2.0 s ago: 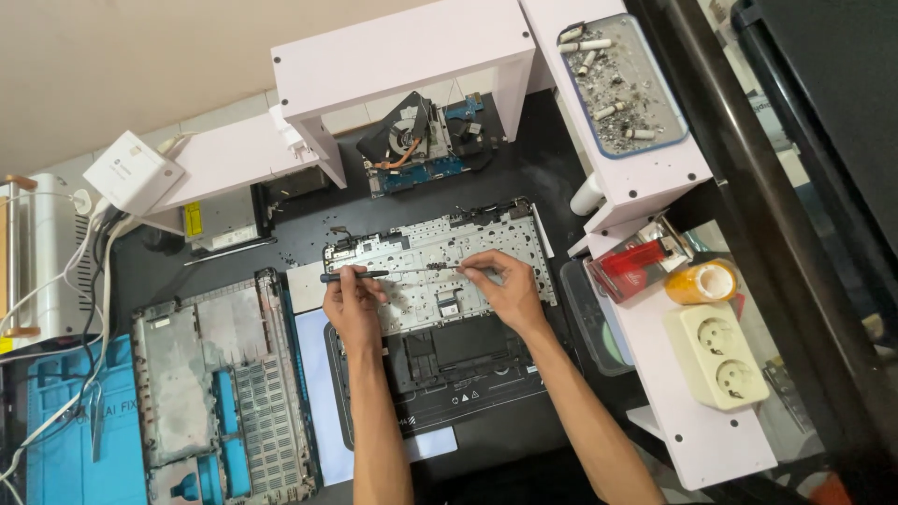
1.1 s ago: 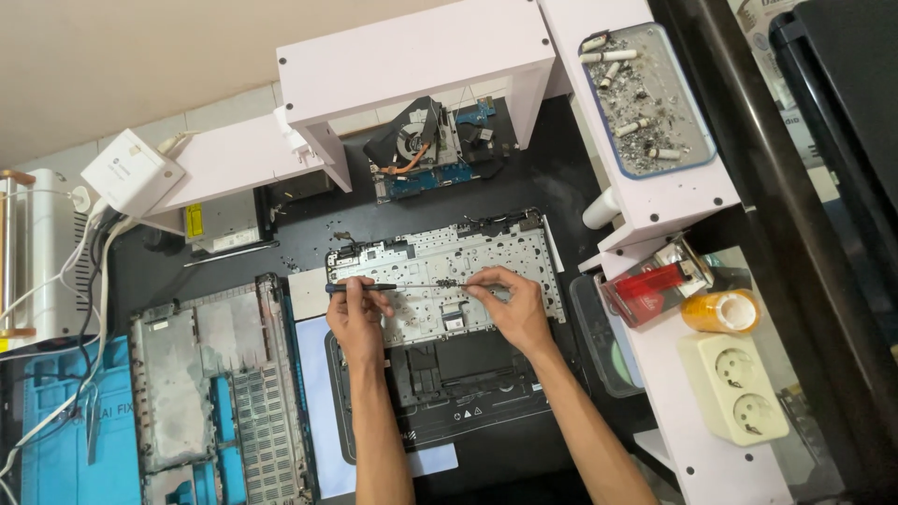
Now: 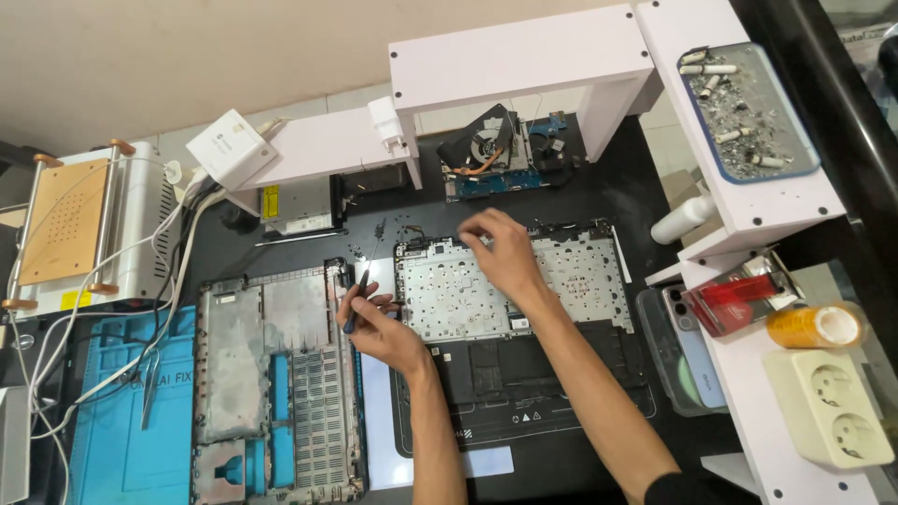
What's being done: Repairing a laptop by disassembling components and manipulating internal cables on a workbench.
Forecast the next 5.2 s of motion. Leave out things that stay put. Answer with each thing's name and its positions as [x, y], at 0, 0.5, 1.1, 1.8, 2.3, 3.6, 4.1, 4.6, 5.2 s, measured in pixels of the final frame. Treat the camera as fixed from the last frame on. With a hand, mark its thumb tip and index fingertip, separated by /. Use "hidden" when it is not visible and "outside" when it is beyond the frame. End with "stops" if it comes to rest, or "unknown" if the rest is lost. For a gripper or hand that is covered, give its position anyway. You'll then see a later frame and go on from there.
blue-handled precision screwdriver: [362, 288] [369, 272] [365, 278] [363, 283] [366, 284] [430, 270] [458, 260] [406, 244] [468, 233]
small dark metal bracket: [456, 251] [402, 221] [403, 225] [401, 225] [404, 230] [425, 226] stops
left hand: [356, 299]/[359, 286] [370, 285]/[368, 274] [362, 290]/[362, 280] [347, 297]/[359, 282] [346, 301]/[360, 287] [411, 276]/[413, 267] [444, 259]/[436, 257] [388, 245]/[389, 253] [454, 234]/[448, 224]
right hand: [465, 236]/[464, 229] [411, 220]/[410, 213] [414, 220]/[411, 211] [411, 221]/[408, 215] [415, 219]/[411, 216] [528, 257]/[525, 249] [542, 263]/[539, 250] [630, 201]/[599, 193] [650, 202]/[599, 195]

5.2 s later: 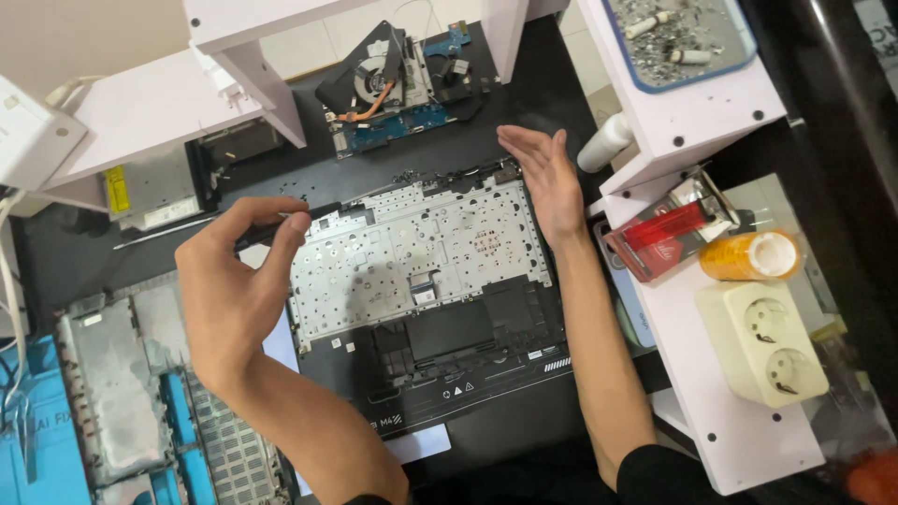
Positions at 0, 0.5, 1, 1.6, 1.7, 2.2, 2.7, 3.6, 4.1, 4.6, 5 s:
blue-handled precision screwdriver: [323, 212] [452, 154] [482, 121] [493, 114] [493, 112] [520, 116] [528, 116] hidden hidden hidden hidden
left hand: [301, 217]/[293, 205] [439, 143]/[439, 143] [489, 108]/[479, 110] [502, 103]/[491, 103] [499, 102]/[489, 103] [527, 119]/[530, 108] [540, 123]/[547, 92] [494, 163]/[539, 84] [519, 136]/[524, 112] [539, 145]/[536, 136] [518, 130]/[522, 108]

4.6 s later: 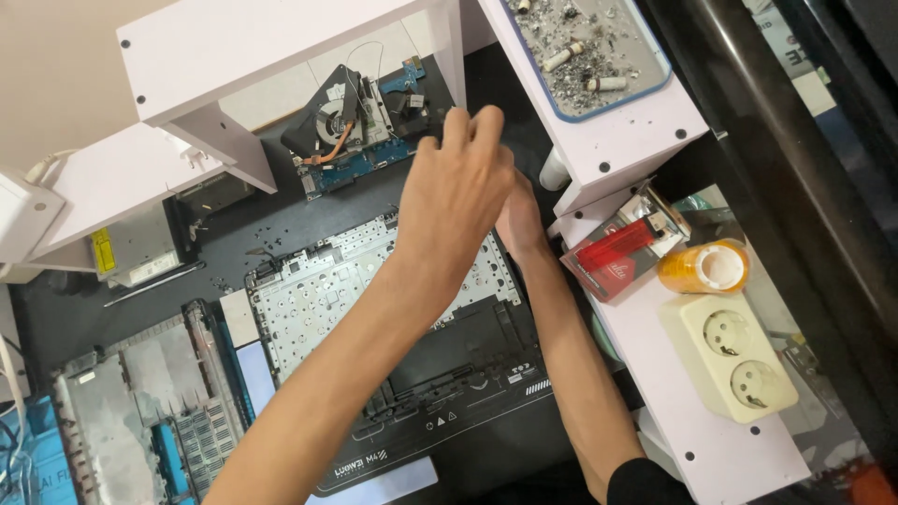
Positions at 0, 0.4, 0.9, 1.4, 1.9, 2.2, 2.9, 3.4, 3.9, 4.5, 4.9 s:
blue-handled precision screwdriver: hidden hidden hidden [331, 183] [140, 259] [157, 266] [179, 256] [342, 213] stops
left hand: [483, 176]/[479, 168] [460, 164]/[461, 143] [465, 176]/[470, 170] [336, 175]/[320, 178] [115, 260]/[99, 271] [141, 252]/[135, 263] [151, 244]/[150, 259] [306, 202]/[307, 207] [312, 199]/[312, 207] stops
right hand: [509, 163]/[479, 155] [508, 167]/[482, 159] [506, 168]/[480, 162] [512, 159]/[465, 160] [503, 159]/[458, 162] [498, 162]/[457, 162] [471, 183]/[457, 162] [445, 220]/[444, 201] [448, 210]/[444, 203] stops

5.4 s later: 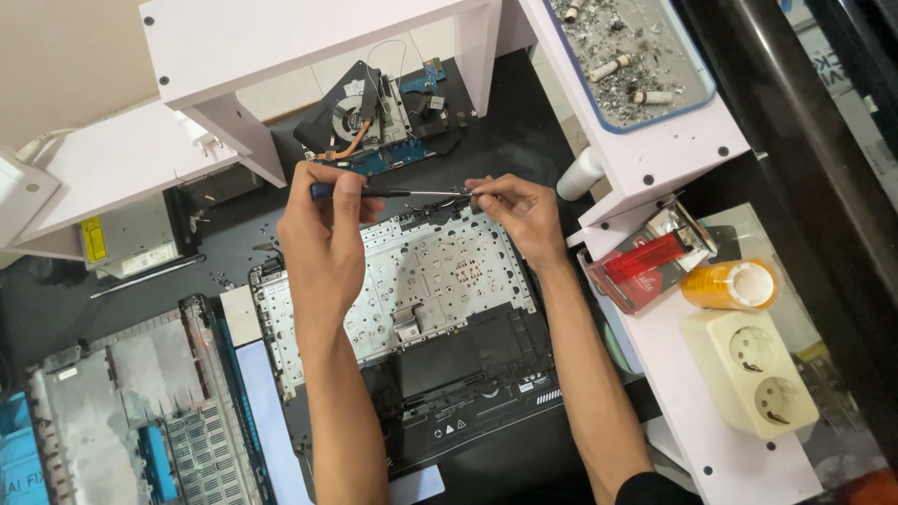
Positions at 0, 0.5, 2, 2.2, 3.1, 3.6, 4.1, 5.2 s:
blue-handled precision screwdriver: [386, 194] [407, 189] [455, 179] [451, 178] [450, 179] [449, 179] [384, 205] [186, 250]
left hand: [348, 172]/[352, 188] [377, 173]/[380, 177] [442, 182]/[441, 171] [447, 175]/[430, 166] [458, 182]/[455, 175] [431, 178]/[439, 160] [363, 203]/[357, 205] [172, 237]/[166, 244]
right hand: [480, 202]/[475, 194] [485, 195]/[482, 187] [490, 200]/[483, 160] [489, 203]/[481, 162] [482, 198]/[484, 165] [488, 194]/[481, 165] [477, 200]/[468, 187] [470, 206]/[468, 198]

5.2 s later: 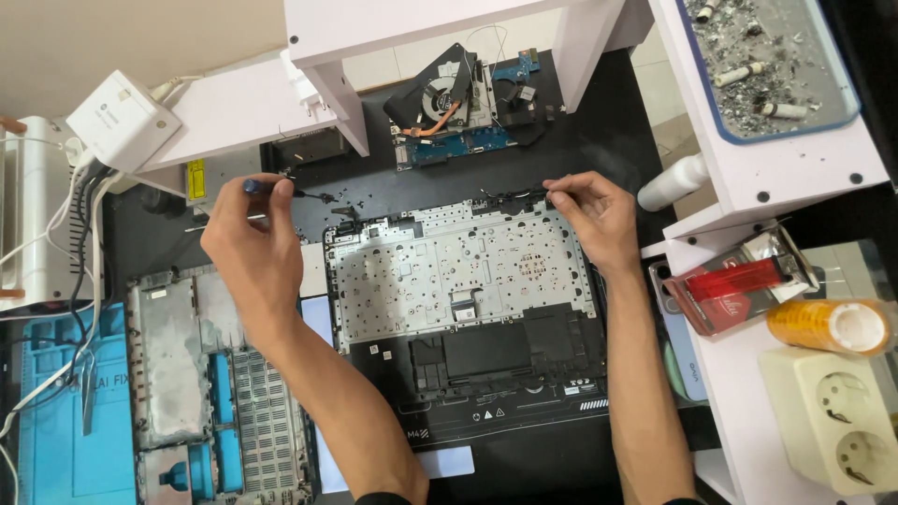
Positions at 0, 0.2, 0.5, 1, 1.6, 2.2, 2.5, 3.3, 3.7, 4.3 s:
blue-handled precision screwdriver: [292, 192] [298, 186] [302, 186] [269, 189] [269, 190] [433, 181] [470, 185] [500, 180] [505, 179] [533, 166]
left hand: [283, 178]/[276, 183] [289, 175]/[285, 177] [291, 175]/[288, 175] [261, 179]/[256, 180] [256, 177]/[254, 181] [406, 169]/[407, 166] [449, 175]/[447, 169] [482, 171]/[480, 165] [489, 169]/[484, 164] [530, 155]/[522, 154]
right hand: [555, 197]/[554, 189] [551, 203]/[553, 192] [547, 207]/[545, 197] [432, 224]/[424, 207] [374, 205]/[362, 200] [528, 214]/[526, 179] [543, 219]/[537, 205] [561, 210]/[559, 198] [562, 209]/[560, 198] [581, 194]/[577, 174]

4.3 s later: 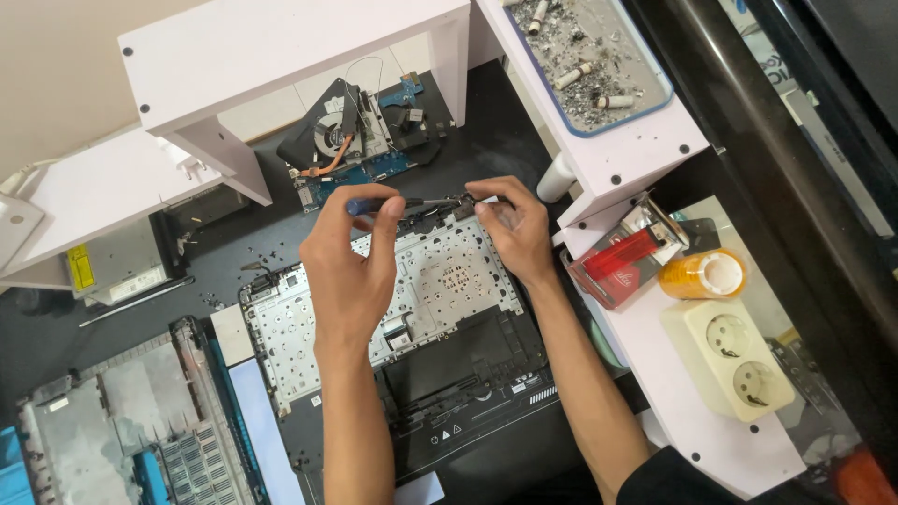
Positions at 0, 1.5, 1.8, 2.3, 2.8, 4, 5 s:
blue-handled precision screwdriver: [403, 203] [443, 201] hidden hidden hidden hidden hidden
left hand: [396, 194]/[390, 194] [438, 201]/[431, 194] [456, 187]/[442, 170] [453, 181]/[452, 167] [439, 165]/[439, 143] [479, 173]/[477, 161] [441, 166]/[441, 161]

